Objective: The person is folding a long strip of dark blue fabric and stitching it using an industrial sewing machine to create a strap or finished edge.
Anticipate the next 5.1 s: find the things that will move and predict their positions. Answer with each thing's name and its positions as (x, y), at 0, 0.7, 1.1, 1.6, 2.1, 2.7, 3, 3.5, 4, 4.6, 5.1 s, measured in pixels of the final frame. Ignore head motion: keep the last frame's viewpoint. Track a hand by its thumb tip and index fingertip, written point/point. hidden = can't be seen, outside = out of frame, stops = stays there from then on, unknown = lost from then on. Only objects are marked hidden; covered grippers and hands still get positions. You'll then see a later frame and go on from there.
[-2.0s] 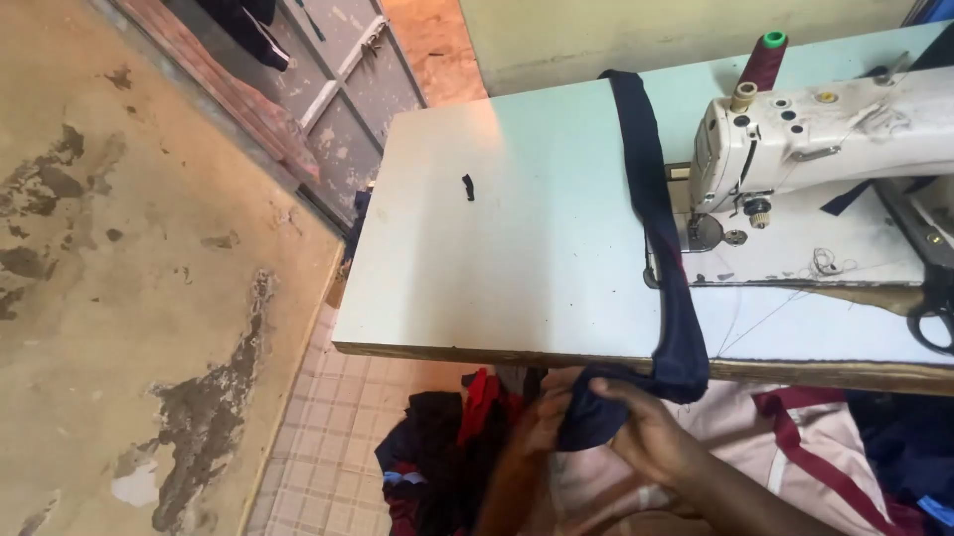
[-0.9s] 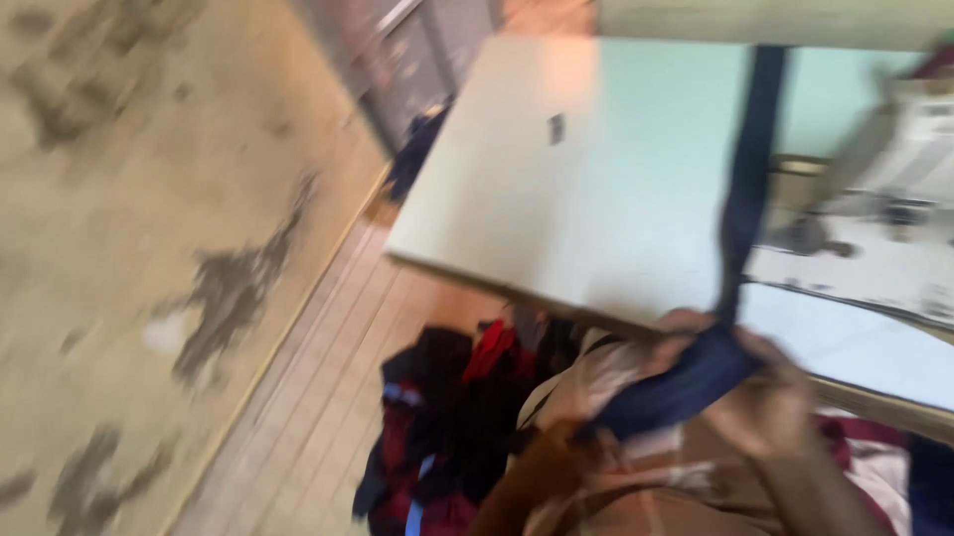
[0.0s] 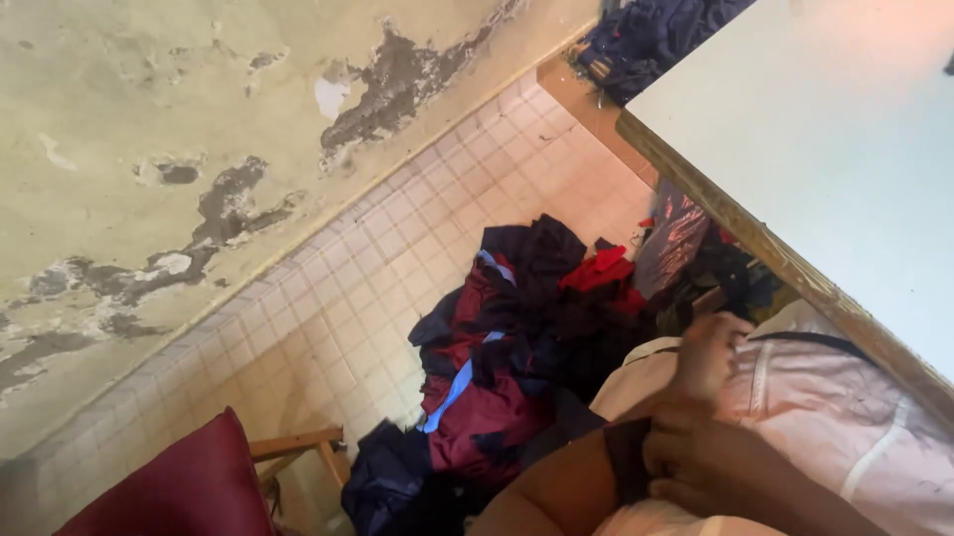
long dark blue fabric strip: (626, 459) outside outside outside outside outside outside outside outside outside outside
left hand: (727, 328)/(747, 333) outside outside outside outside outside outside outside outside outside outside
right hand: (650, 500)/(655, 471) outside outside outside outside outside outside outside outside outside outside

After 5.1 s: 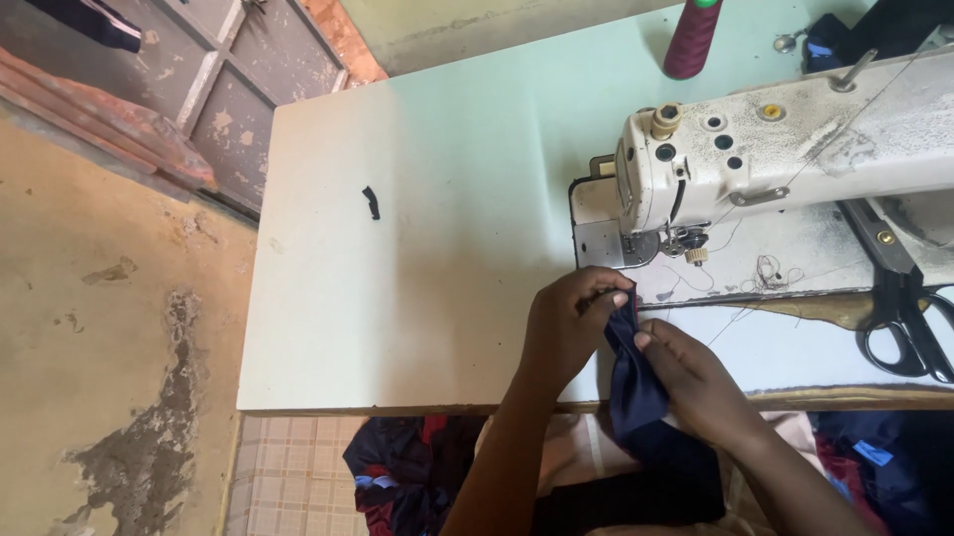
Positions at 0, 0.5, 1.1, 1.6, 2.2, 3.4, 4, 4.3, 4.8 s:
long dark blue fabric strip: (653, 432) (656, 416) (659, 409) (663, 425) (622, 478) (647, 463) (648, 441) (641, 444) (633, 445)
left hand: (617, 298)/(630, 291) (620, 274)/(614, 268) (625, 263)/(618, 242) (591, 262)/(613, 239) (563, 455)/(575, 454) (666, 508)/(645, 521) (614, 334)/(592, 295) (624, 339)/(607, 309) (629, 303)/(608, 286)
right hand: (641, 337)/(640, 366) (636, 248)/(650, 257) (668, 247)/(681, 251) (636, 342)/(648, 323) (671, 481)/(659, 488) (667, 509)/(654, 474) (682, 496)/(663, 477) (666, 501)/(648, 483) (663, 496)/(646, 480)

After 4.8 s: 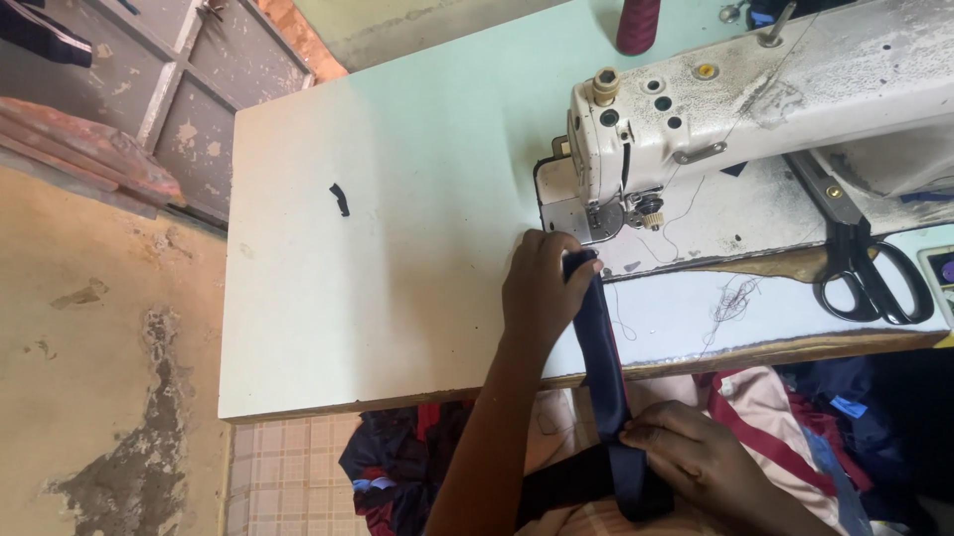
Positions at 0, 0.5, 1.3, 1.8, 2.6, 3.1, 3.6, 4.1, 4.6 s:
long dark blue fabric strip: (608, 402) (627, 423) (635, 469) (587, 387) (604, 364) (605, 365) (604, 386) (597, 406) (624, 452)
left hand: (596, 266)/(574, 251) (579, 300)/(572, 306) (598, 408)/(600, 378) (577, 267)/(569, 253) (592, 241)/(580, 217) (594, 228)/(579, 207) (577, 233)/(574, 207) (606, 435)/(595, 438) (629, 469)/(629, 471)
right hand: (640, 447)/(623, 435) (672, 374)/(648, 353) (626, 416)/(627, 387) (592, 399)/(594, 408) (611, 223)/(608, 222) (662, 188)/(660, 188) (695, 263)/(683, 256) (608, 433)/(602, 437) (649, 474)/(660, 450)

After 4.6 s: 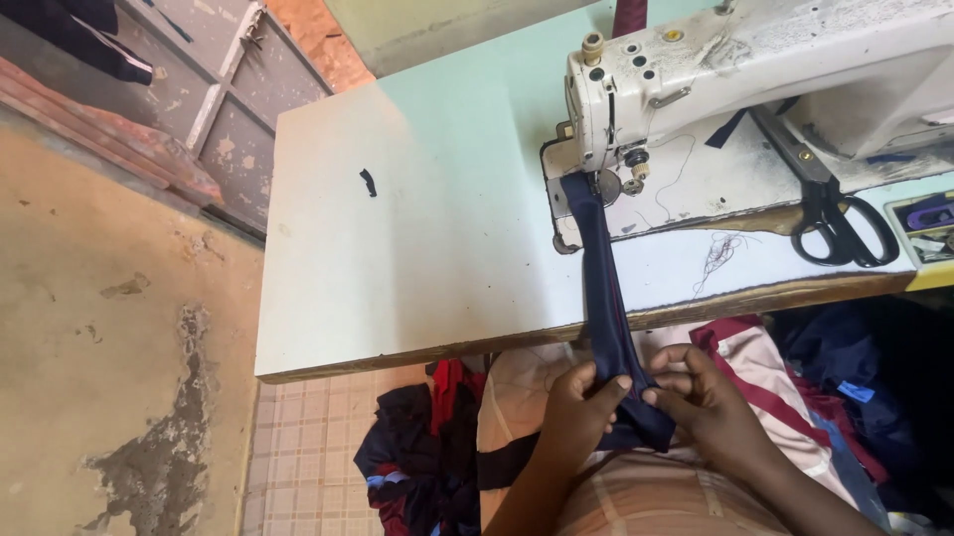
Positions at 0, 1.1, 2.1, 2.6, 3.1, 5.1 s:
long dark blue fabric strip: (623, 372) (618, 347) (609, 315) (607, 318) (605, 316) (580, 332)
left hand: (626, 378)/(626, 384) (596, 271)/(594, 279) (613, 273)/(600, 225) (602, 255)/(605, 231) (613, 264)/(601, 228) (575, 347)/(574, 351)
right hand: (646, 393)/(656, 371) (641, 378)/(626, 363) (632, 371)/(617, 358) (628, 371)/(611, 364) (629, 367)/(612, 360) (941, 158)/(897, 164)

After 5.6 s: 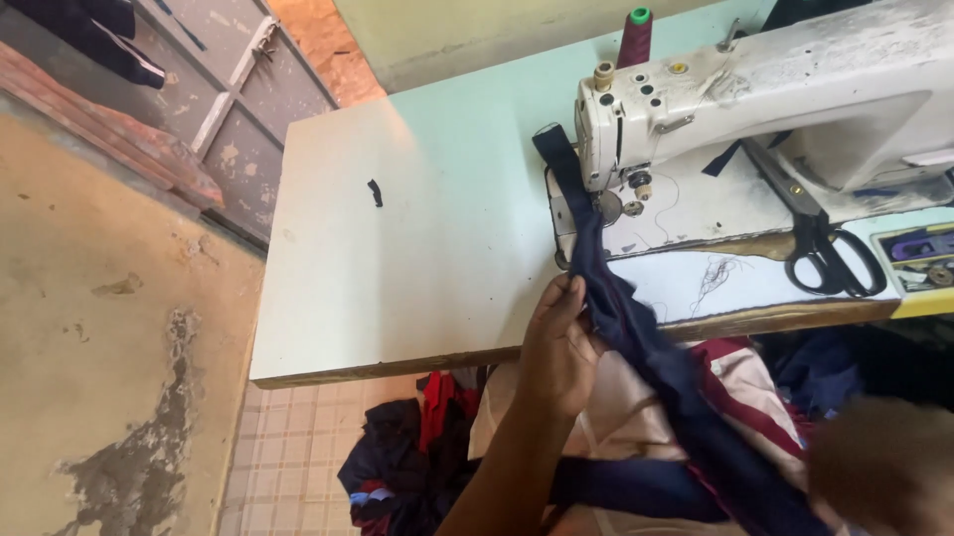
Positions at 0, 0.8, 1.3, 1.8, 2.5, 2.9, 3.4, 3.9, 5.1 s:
long dark blue fabric strip: (671, 380) (620, 387) (620, 379) (613, 344) (611, 343) (612, 332) (602, 300) (612, 315) (625, 351)
left hand: (581, 283)/(583, 285) (625, 396)/(631, 393) (635, 403)/(638, 402) (597, 254)/(583, 240) (598, 277)/(606, 254) (609, 282)/(602, 241) (583, 212)/(583, 178) (560, 197)/(561, 192) (653, 407)/(648, 413)
right hand: (690, 417)/(672, 407) (651, 411)/(633, 401) (656, 415)/(651, 385) (633, 381)/(621, 365) (629, 395)/(621, 389) (633, 374)/(620, 363) (610, 284)/(603, 271) (643, 275)/(641, 264) (652, 407)/(636, 380)

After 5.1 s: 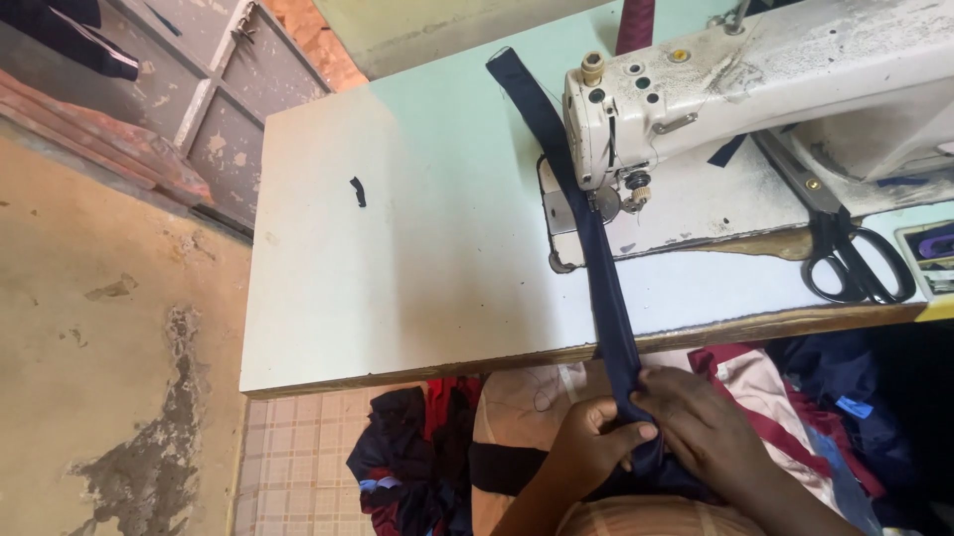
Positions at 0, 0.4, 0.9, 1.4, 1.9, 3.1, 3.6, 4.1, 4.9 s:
long dark blue fabric strip: (623, 365) (619, 347) (614, 347) (605, 321) (594, 274) (657, 378) (636, 357) (633, 381) (623, 360)
left hand: (653, 426)/(648, 433) (606, 274)/(584, 240) (590, 289)/(601, 283) (607, 305)/(596, 271) (586, 208)/(577, 175) (595, 318)/(607, 327) (637, 385)/(627, 413) (654, 421)/(651, 418) (659, 446)/(658, 442)
right hand: (652, 426)/(635, 397) (644, 408)/(631, 384) (647, 413)/(630, 402) (635, 393)/(619, 372) (606, 286)/(597, 271) (764, 422)/(738, 372) (654, 388)/(663, 373) (658, 447)/(680, 454) (660, 441)/(644, 416)

